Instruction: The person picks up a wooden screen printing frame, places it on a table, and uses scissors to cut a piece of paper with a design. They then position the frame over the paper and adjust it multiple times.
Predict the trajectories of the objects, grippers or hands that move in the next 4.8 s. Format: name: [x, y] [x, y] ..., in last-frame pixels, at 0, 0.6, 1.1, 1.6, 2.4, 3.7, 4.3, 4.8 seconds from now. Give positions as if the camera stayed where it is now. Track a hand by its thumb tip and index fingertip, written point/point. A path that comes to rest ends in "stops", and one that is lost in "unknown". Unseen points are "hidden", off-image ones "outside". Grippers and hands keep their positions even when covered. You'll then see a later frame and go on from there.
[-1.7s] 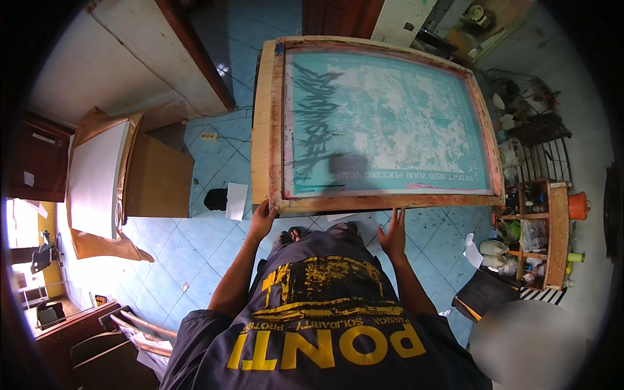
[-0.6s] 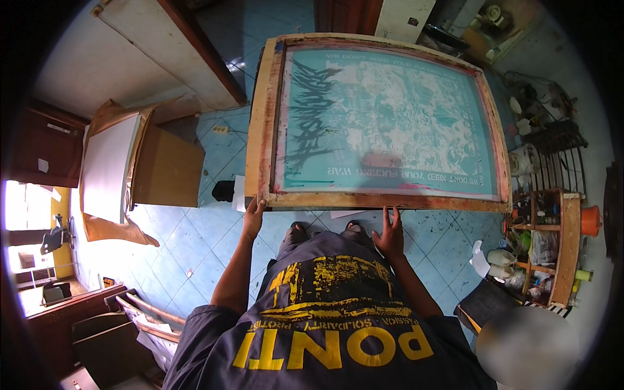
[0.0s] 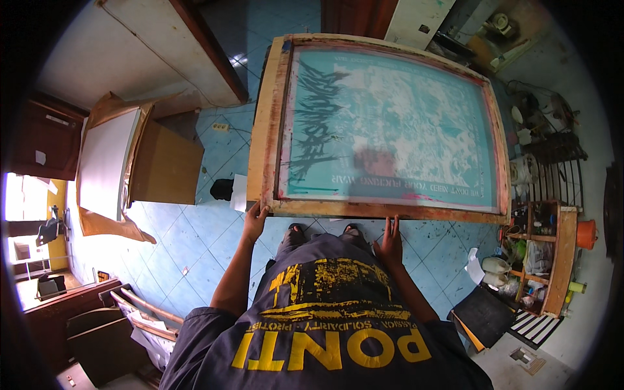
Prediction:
left hand: [267, 207]/[266, 200] [267, 208]/[265, 201] [267, 207]/[266, 201] [271, 210]/[268, 203] [263, 205]/[259, 198] [256, 204]/[250, 204] [270, 239]/[266, 241] [422, 249]/[410, 248]
right hand: [375, 242]/[390, 218] [375, 242]/[390, 218] [376, 242]/[391, 218] [390, 234]/[412, 217] [447, 217]/[450, 221] [462, 214]/[455, 216] [482, 239]/[471, 243] [525, 219]/[518, 218]

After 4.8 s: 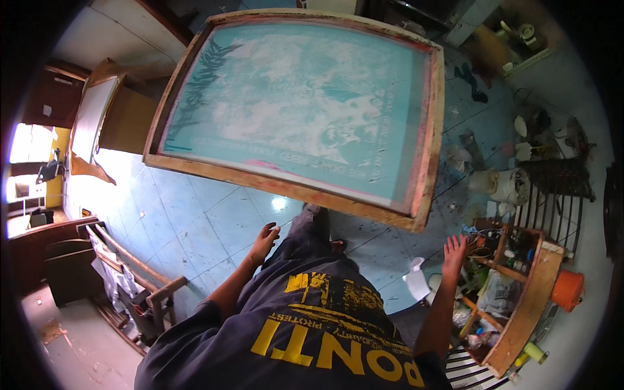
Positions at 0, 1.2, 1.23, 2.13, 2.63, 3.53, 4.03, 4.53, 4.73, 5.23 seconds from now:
wooden screen printing frame with teal mesh: [300, 105] [300, 105] [300, 106] [284, 116] [287, 122] [296, 119] [291, 119] [300, 128] stops
left hand: [277, 227]/[275, 224] [379, 225]/[362, 235] [380, 223]/[363, 233] [394, 235]/[381, 259] [379, 231]/[365, 260] [350, 210]/[340, 223] [348, 217]/[339, 225] [344, 227]/[340, 232] stops
right hand: [466, 238]/[460, 234] [460, 73]/[455, 66] [459, 71]/[453, 64] [397, 41]/[392, 26] [396, 44]/[388, 31] [377, 39]/[369, 33] stops

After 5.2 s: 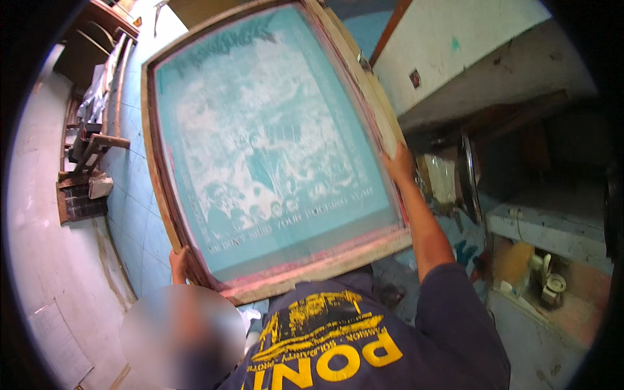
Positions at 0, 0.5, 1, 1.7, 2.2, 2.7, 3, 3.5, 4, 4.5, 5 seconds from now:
wooden screen printing frame with teal mesh: [268, 146] [262, 133] [264, 131] [259, 130] [256, 137] [257, 141] [264, 147] [250, 151] [253, 164] [248, 162] [258, 154]
left hand: [187, 246]/[185, 246] [189, 245]/[185, 245] [189, 247]/[185, 247] [191, 247]/[186, 247] [194, 244]/[188, 243] [191, 246]/[186, 244] [188, 247]/[185, 246] [194, 242]/[186, 240] [196, 237]/[190, 236] [209, 270]/[197, 258] [205, 273]/[200, 264]
right hand: [382, 155]/[398, 144] [384, 158]/[397, 146] [384, 157]/[394, 147] [386, 156]/[396, 144] [387, 155]/[398, 142] [385, 154]/[393, 141] [382, 154]/[391, 140] [390, 150]/[399, 138] [398, 159]/[416, 138] [414, 219]/[434, 209] [417, 215]/[433, 212]

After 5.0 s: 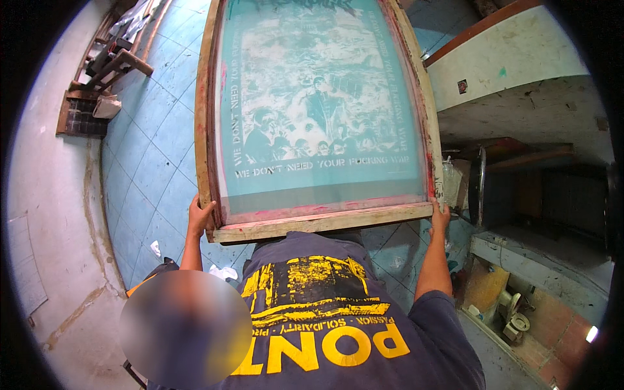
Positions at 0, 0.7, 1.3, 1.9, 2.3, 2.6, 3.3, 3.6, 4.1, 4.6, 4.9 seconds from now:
left hand: [215, 203]/[210, 192] [215, 201]/[210, 189] [213, 200]/[207, 189] [210, 203]/[199, 198] [212, 201]/[202, 199] [213, 202]/[204, 198] [219, 203]/[213, 199] [218, 203]/[211, 199] [188, 208]/[197, 206] [197, 230]/[206, 232] [183, 243]/[190, 245]
right hand: [434, 199]/[444, 202] [435, 200]/[442, 201] [428, 200]/[435, 200] [423, 188]/[434, 186] [424, 188]/[436, 186] [423, 188]/[436, 182] [424, 171]/[435, 167] [424, 171]/[434, 167] [435, 204]/[447, 203] [412, 241]/[417, 242] [412, 230]/[415, 228]

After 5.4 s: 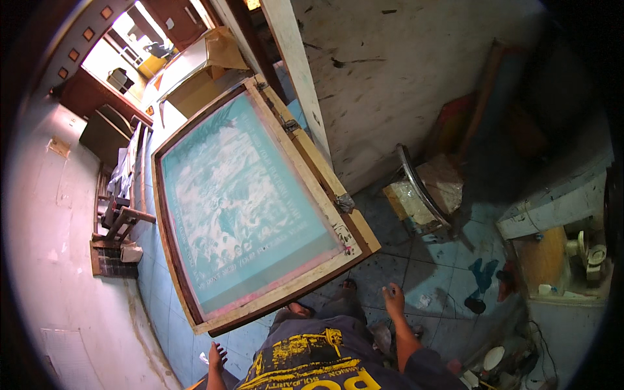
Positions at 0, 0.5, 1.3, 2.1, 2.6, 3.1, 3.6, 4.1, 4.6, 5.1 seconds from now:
wooden screen printing frame with teal mesh: [239, 205] [236, 203] [233, 202] [234, 209] [233, 210] [208, 216] [221, 199] [208, 194] [182, 175] [181, 166]
left hand: [211, 341]/[218, 344] [201, 325]/[196, 326] [198, 307]/[193, 305] [196, 307]/[192, 303] [192, 308]/[191, 309] [190, 326]/[197, 325] [193, 352]/[196, 348] [158, 304]/[160, 301] [155, 233]/[154, 221] [171, 174]/[169, 162]
right hand: [383, 288]/[390, 284] [374, 263]/[387, 253] [347, 240]/[360, 234] [344, 236]/[359, 227] [357, 238]/[371, 225] [268, 309]/[277, 293] [176, 241]/[179, 224] [180, 235]/[183, 226] [161, 238]/[166, 227] [154, 247]/[161, 235]

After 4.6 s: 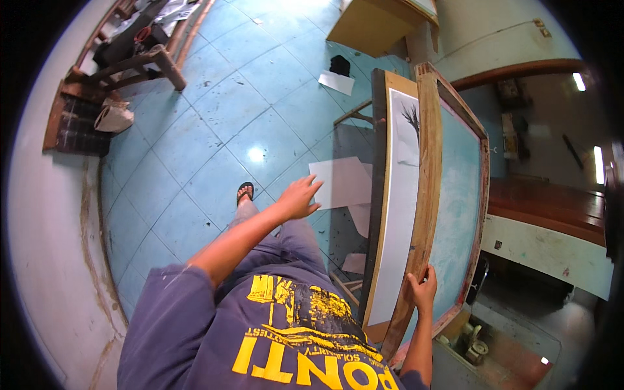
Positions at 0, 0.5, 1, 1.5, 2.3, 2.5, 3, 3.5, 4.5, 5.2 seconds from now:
wooden screen printing frame with teal mesh: [450, 210] [452, 193] [459, 188] [494, 202] [495, 201] [495, 197] [492, 199] [490, 198] [434, 189] [434, 190]
white paper sheet with black lettering design: [400, 205] [400, 205] [400, 205] [426, 192] [427, 186] [427, 181] [426, 177] [428, 171] [396, 168] hidden
left hand: [318, 206]/[322, 181] [377, 127]/[384, 107] [375, 125]/[383, 107] [378, 125]/[386, 109] [382, 125]/[389, 111] [381, 123]/[390, 110] [380, 123]/[390, 109] [380, 124]/[392, 108] [374, 105]/[373, 101] [379, 109]/[370, 111]
right hand: [409, 275]/[422, 267] [408, 291]/[424, 280] [423, 306]/[436, 295] [458, 322]/[467, 312] [461, 324]/[468, 315] [460, 317]/[467, 308] [456, 320]/[464, 312] [453, 318]/[462, 307] [400, 299]/[415, 290] [361, 269]/[376, 262]

